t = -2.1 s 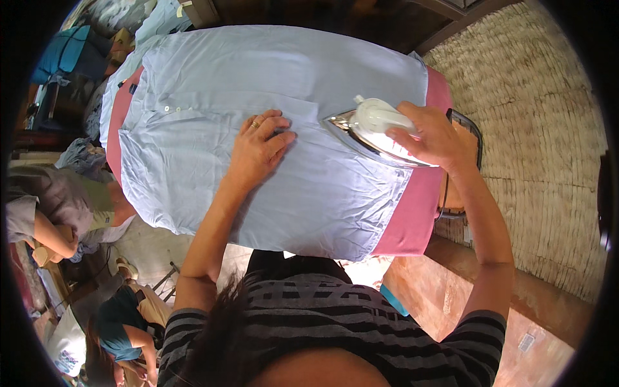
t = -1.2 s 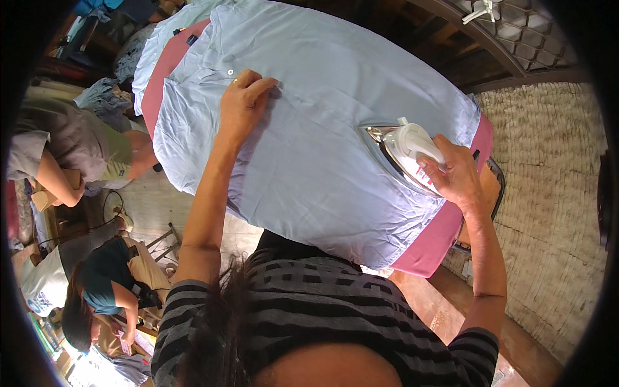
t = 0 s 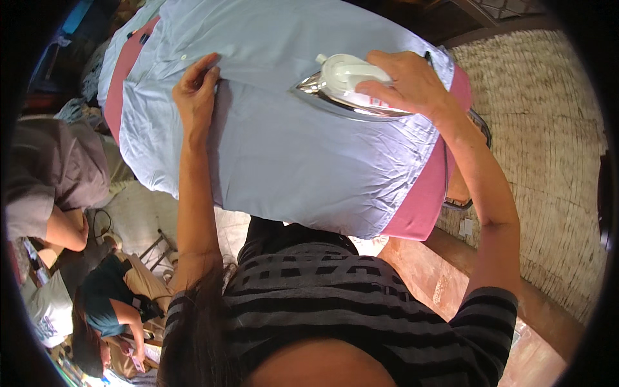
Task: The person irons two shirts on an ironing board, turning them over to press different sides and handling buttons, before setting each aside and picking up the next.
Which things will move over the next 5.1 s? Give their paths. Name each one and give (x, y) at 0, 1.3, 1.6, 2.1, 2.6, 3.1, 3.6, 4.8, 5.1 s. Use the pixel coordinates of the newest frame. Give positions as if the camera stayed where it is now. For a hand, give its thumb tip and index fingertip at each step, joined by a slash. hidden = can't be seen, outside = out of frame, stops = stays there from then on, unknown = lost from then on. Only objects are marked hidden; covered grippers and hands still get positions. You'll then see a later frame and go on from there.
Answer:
white electric iron: (353, 87) (360, 85) (368, 103) (378, 148) (374, 110) (380, 122) (396, 126) (400, 134) (394, 132)
light blue buttoned shirt: (276, 111) (270, 106) (278, 99) (278, 99) (278, 99) (290, 86) (295, 89) stops
left hand: (214, 70)/(213, 57) (211, 70)/(205, 53) (251, 77)/(243, 47) (297, 124)/(317, 95) (351, 93)/(375, 76) (371, 117)/(386, 90) (383, 118)/(399, 94) (387, 126)/(404, 104) (377, 123)/(394, 103)
right hand: (357, 87)/(374, 72) (356, 77)/(376, 71) (367, 77)/(380, 86) (406, 147)/(396, 151) (397, 108)/(386, 100) (400, 160)/(408, 164) (410, 165)/(417, 161) (412, 170)/(423, 168) (411, 169)/(423, 168)

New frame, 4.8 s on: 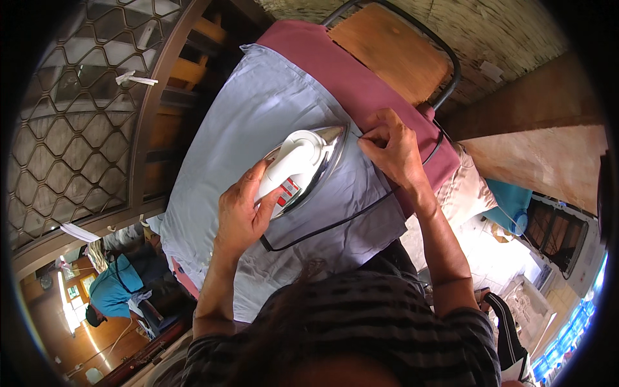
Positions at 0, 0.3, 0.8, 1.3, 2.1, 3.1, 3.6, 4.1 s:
white electric iron: (297, 170) (295, 173) (268, 177) (297, 183) (290, 158) (241, 180) (195, 236) (217, 201)
light blue buttoned shirt: (271, 193) (270, 195) (264, 199) (270, 209) (270, 209) (258, 225) (253, 237) (262, 228)
left hand: (279, 188)/(266, 159) (275, 195)/(264, 167) (258, 191)/(246, 172) (269, 201)/(250, 182) (257, 208)/(227, 203) (190, 257)/(191, 261) (193, 256)/(192, 260) (208, 269)/(205, 274)
right hand: (366, 141)/(372, 123) (364, 141)/(372, 123) (354, 146)/(359, 131) (287, 182)/(293, 153) (282, 161)/(292, 139) (244, 184)/(235, 160) (192, 245)/(189, 221) (204, 214)/(210, 187)

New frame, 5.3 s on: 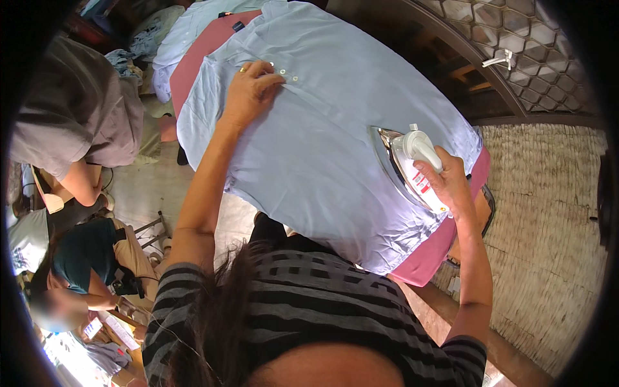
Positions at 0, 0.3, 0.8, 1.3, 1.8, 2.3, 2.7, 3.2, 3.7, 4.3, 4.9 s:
white electric iron: (414, 166) (403, 153) (389, 142) (365, 124) (357, 117) (354, 110) (339, 101) (353, 104) (359, 114) (400, 129) (475, 261)
light blue buttoned shirt: (324, 137) (323, 139) (321, 131) (313, 125) (310, 122) (306, 122) (308, 131) (323, 138) (321, 133) (331, 135) (356, 144)
left hand: (274, 87)/(282, 77) (271, 87)/(279, 79) (273, 90)/(281, 82) (279, 90)/(280, 82) (284, 84)/(280, 79) (279, 82)/(278, 71) (276, 81)/(273, 67) (270, 75)/(265, 62) (272, 78)/(267, 63) (271, 78)/(268, 66) (407, 185)/(420, 160)
right hand: (414, 163)/(424, 161) (404, 147)/(417, 149) (385, 131)/(396, 133) (359, 118)/(372, 118) (355, 116)/(370, 114) (351, 109)/(368, 107) (335, 104)/(350, 94) (343, 103)/(360, 100) (352, 106)/(367, 109) (398, 119)/(406, 116) (494, 247)/(487, 253)

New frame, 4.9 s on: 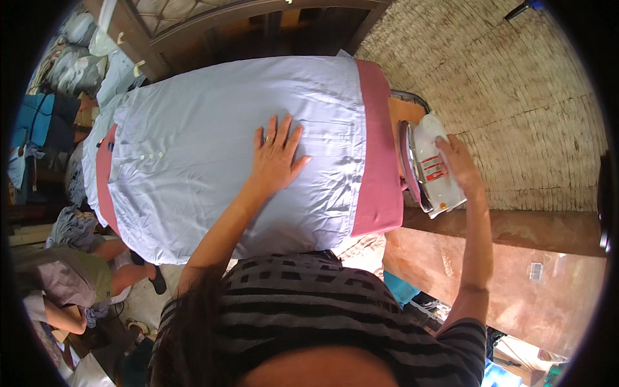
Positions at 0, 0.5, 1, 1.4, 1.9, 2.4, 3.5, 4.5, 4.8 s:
white electric iron: (430, 165) (319, 152) (420, 154) (425, 149) (420, 140) stops
light blue buttoned shirt: (242, 157) (242, 157) (242, 157) (255, 145) (241, 156) (236, 155) (230, 161) (250, 164) (252, 160)
left hand: (304, 155)/(298, 125) (246, 143)/(230, 120) (304, 148)/(312, 127) (337, 141)/(350, 142) (358, 134)/(363, 135) (375, 140)/(375, 138) (142, 201)/(134, 204) (157, 87)/(157, 92) (159, 82)/(158, 90)
right hand: (437, 138)/(437, 149) (320, 144)/(331, 133) (427, 136)/(429, 138) (433, 129)/(436, 140) (396, 158)/(405, 144) (361, 163)/(381, 144) (164, 111)/(157, 103) (241, 66)/(247, 68) (242, 61)/(248, 61)

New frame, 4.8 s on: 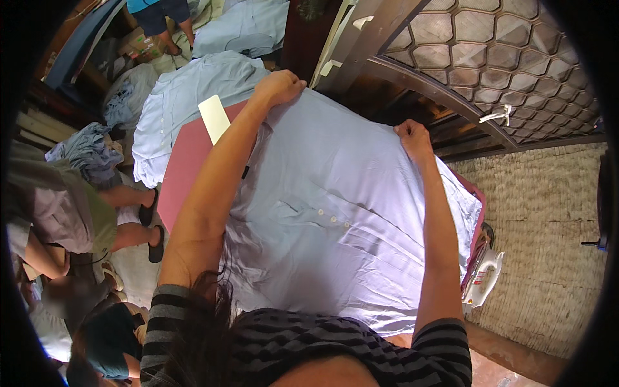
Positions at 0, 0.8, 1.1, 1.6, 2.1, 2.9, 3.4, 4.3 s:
light blue buttoned shirt: (339, 211) (335, 220) (341, 217) (336, 215) (344, 216) (332, 219) (332, 219) (351, 226)
left hand: (308, 84)/(296, 89) (219, 218)/(211, 217) (220, 237)/(209, 236) (246, 240)/(225, 217) (261, 235)/(238, 205) (382, 259)/(382, 228) (420, 275)/(431, 255) (479, 209)/(482, 206)
right hand: (398, 127)/(401, 130) (260, 175)/(255, 164) (227, 200)/(229, 193) (234, 171)/(234, 164) (270, 111)/(270, 100) (431, 365)/(420, 351) (483, 294)/(498, 286) (434, 308)/(440, 301)

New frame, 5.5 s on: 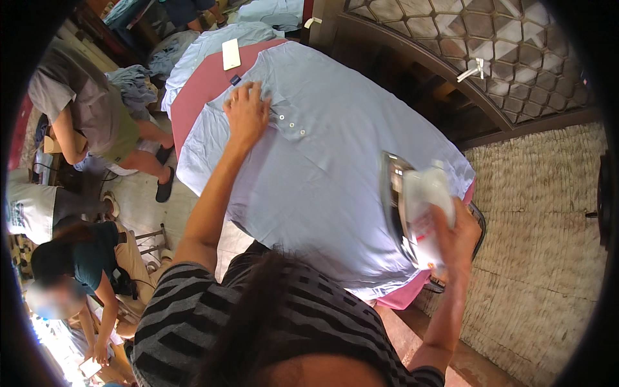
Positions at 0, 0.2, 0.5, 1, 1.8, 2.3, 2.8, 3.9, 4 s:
white electric iron: (421, 211) (368, 168) (361, 152) (312, 106) (299, 92) (353, 128) (344, 175) (284, 162) (289, 167)
light blue buttoned shirt: (324, 169) (324, 169) (313, 162) (316, 163) (312, 165) (312, 165) (313, 161) (318, 150) (316, 149)
left hand: (274, 104)/(263, 86) (275, 93)/(263, 86) (270, 90)/(259, 93) (269, 88)/(261, 91) (252, 112)/(245, 104) (256, 110)/(246, 103) (256, 100)/(248, 100) (252, 101)/(260, 99) (251, 101)/(259, 99)
right hand: (432, 209)/(439, 205) (372, 164)/(390, 164) (356, 150)/(380, 145) (307, 103)/(332, 94) (285, 82)/(310, 78) (343, 109)/(369, 116) (340, 161)/(360, 170) (277, 145)/(294, 153) (282, 152)/(298, 159)

